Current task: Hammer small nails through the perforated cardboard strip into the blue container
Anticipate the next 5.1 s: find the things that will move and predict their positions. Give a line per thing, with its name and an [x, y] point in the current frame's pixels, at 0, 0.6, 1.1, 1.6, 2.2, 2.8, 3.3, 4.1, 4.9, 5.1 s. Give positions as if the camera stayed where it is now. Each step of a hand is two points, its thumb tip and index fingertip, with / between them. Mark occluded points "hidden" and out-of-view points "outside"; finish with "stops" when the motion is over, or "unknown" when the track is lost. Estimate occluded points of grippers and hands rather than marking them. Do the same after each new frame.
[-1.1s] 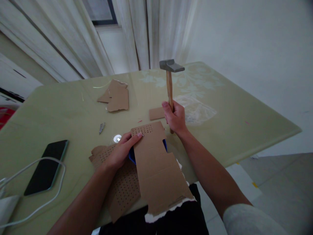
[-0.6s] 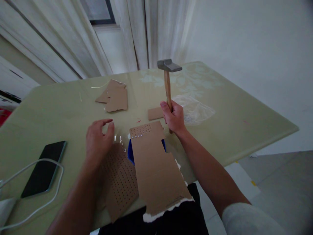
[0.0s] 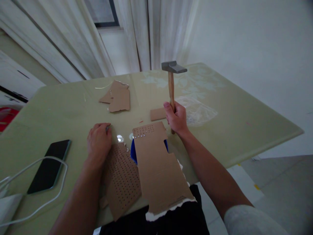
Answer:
hammer with wooden handle: [172, 89] [171, 90] [171, 90] [170, 90] [170, 91] [171, 91] [170, 91] [168, 90] [182, 152] [186, 148]
small metal nail: hidden [112, 123] [119, 125] [122, 121] [142, 127] [143, 130] [144, 130] [146, 131] stops
left hand: [109, 128]/[110, 125] [110, 128]/[111, 125] [115, 128]/[116, 129] [121, 124]/[123, 121] [140, 127]/[143, 128] [141, 132]/[142, 131] [142, 133]/[143, 131] [143, 133]/[145, 131] [145, 134]/[148, 133] [145, 134]/[149, 132]
right hand: [165, 102]/[169, 113] [165, 102]/[170, 113] [164, 102]/[170, 113] [164, 102]/[170, 113] [164, 102]/[169, 113] [165, 102]/[169, 113] [164, 102]/[168, 113] [168, 99]/[165, 111] [175, 154]/[190, 169] [177, 151]/[192, 168]

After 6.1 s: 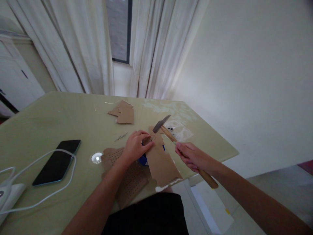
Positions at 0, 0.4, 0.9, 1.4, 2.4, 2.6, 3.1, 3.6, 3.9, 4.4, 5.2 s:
hammer with wooden handle: [177, 144] [175, 147] [173, 149] [181, 112] [177, 116] [177, 116] [178, 116] [177, 116] stops
small metal nail: hidden hidden hidden hidden [130, 136] [130, 135] [131, 132] [138, 131] [151, 130] [150, 131] [153, 138]
left hand: [152, 142]/[151, 138] [153, 143]/[151, 137] [153, 144]/[151, 136] [128, 132]/[127, 130] [127, 137]/[126, 138] [127, 137]/[127, 137] [128, 134]/[129, 132] [138, 127]/[137, 127] [150, 125]/[147, 126] [149, 132]/[147, 131] [151, 136]/[153, 137]
right hand: [173, 142]/[179, 155] [171, 147]/[177, 160] [169, 147]/[175, 159] [177, 116]/[174, 125] [172, 124]/[169, 129] [173, 123]/[169, 129] [174, 121]/[171, 128] [173, 122]/[170, 128] [172, 122]/[169, 127] stops

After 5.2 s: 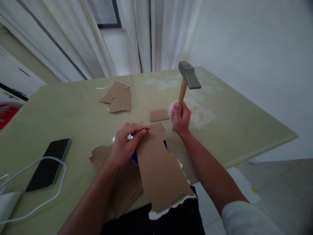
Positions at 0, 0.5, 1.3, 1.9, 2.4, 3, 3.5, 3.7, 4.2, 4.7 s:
hammer with wooden handle: [183, 91] [183, 91] [182, 91] [181, 91] [181, 91] [180, 90] [180, 90] [180, 90] [179, 91] [191, 122]
right hand: [175, 105]/[174, 113] [175, 105]/[174, 113] [175, 104]/[174, 113] [174, 105]/[174, 113] [174, 105]/[174, 113] [174, 105]/[173, 112] [174, 105]/[174, 112] [174, 105]/[174, 112] [173, 104]/[173, 112] [184, 121]/[178, 129]

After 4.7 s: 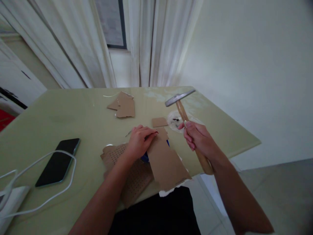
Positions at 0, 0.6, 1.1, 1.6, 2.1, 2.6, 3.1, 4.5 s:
hammer with wooden handle: [187, 124] [184, 144] [185, 143] [186, 141] [183, 146] [184, 145] [179, 151] [173, 151]
right hand: [183, 122]/[178, 130] [180, 142]/[181, 152] [178, 142]/[180, 152] [180, 139]/[181, 150] [177, 142]/[179, 153] [177, 143]/[178, 154] [174, 148]/[175, 158] [168, 149]/[169, 161]

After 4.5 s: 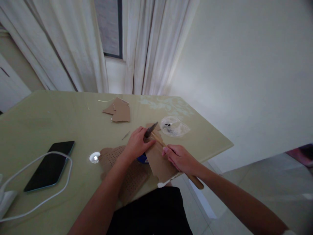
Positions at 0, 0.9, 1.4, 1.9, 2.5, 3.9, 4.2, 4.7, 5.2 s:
hammer with wooden handle: [167, 149] [178, 112] [179, 115] [162, 113] [178, 113] [179, 113] [169, 115] [175, 113] [168, 118]
left hand: [152, 140]/[150, 135] [149, 131]/[147, 130] [148, 127]/[144, 129] [149, 131]/[147, 135] [151, 134]/[148, 140] stops
right hand: [163, 147]/[164, 158] [176, 116]/[169, 119] [177, 118]/[170, 121] [160, 120]/[163, 127] [170, 117]/[169, 124] [180, 114]/[171, 115] [171, 114]/[164, 115] [170, 114]/[170, 112] [169, 116]/[162, 113]

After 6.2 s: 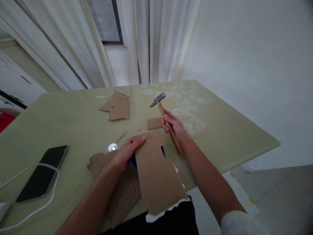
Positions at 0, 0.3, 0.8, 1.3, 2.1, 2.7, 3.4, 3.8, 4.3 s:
hammer with wooden handle: [166, 117] [165, 121] [167, 123] [170, 125] stops
left hand: [148, 137]/[146, 141] [148, 138]/[146, 141] [125, 130]/[125, 129] [124, 134]/[123, 136] [117, 128]/[117, 128] [151, 132]/[150, 133] [149, 133]/[151, 135] [148, 134]/[151, 138] [149, 135]/[151, 138]
right hand: [164, 114]/[161, 109] [160, 119]/[160, 114] [163, 118]/[160, 112] [164, 116]/[161, 114] [165, 116]/[162, 114] [164, 117]/[161, 114] [165, 116]/[162, 113] stops

